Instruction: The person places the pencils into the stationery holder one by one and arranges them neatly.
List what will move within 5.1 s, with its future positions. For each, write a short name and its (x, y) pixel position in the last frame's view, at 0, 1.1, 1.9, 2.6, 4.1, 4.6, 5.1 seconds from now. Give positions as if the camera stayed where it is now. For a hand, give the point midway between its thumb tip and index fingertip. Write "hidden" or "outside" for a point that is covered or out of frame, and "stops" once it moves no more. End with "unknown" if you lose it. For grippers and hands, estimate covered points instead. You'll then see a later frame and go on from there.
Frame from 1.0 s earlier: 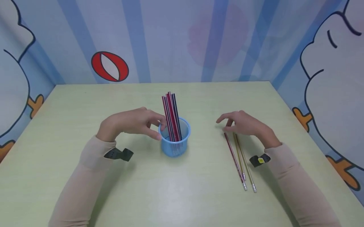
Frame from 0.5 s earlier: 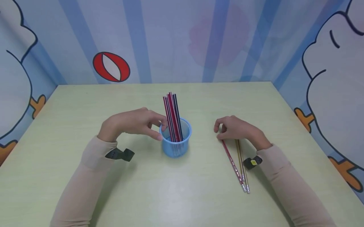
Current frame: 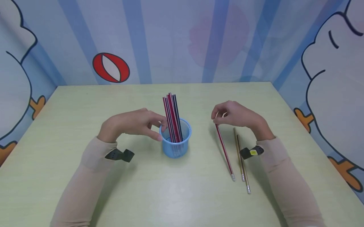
red pencil: (225, 151) (197, 107) (183, 117) stops
yellow pencil: (239, 155) (239, 155) (239, 155) (239, 155) (235, 154) (229, 144) (203, 126)
right hand: (211, 120) (212, 79) (182, 99) (206, 99) (218, 125) (212, 114) (210, 97)

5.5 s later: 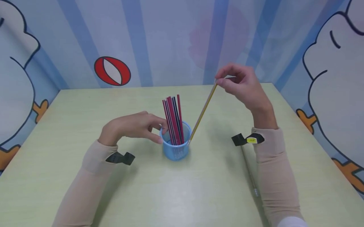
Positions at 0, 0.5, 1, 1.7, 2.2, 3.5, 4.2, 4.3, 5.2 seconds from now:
yellow pencil: (202, 113) (195, 108) (183, 121) (176, 122) stops
gold pencil: (249, 166) (249, 166) (249, 166) (249, 166) (249, 166) (238, 169) (207, 140) (202, 136) (182, 114)
right hand: (214, 84) (207, 79) (181, 100) (182, 98) (212, 106) (218, 134) (205, 109) (205, 104) (188, 89)

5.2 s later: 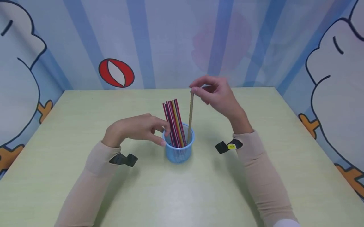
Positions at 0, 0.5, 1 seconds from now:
gold pencil: (191, 118) (183, 120) (181, 122)
right hand: (192, 92) (180, 102) (183, 106)

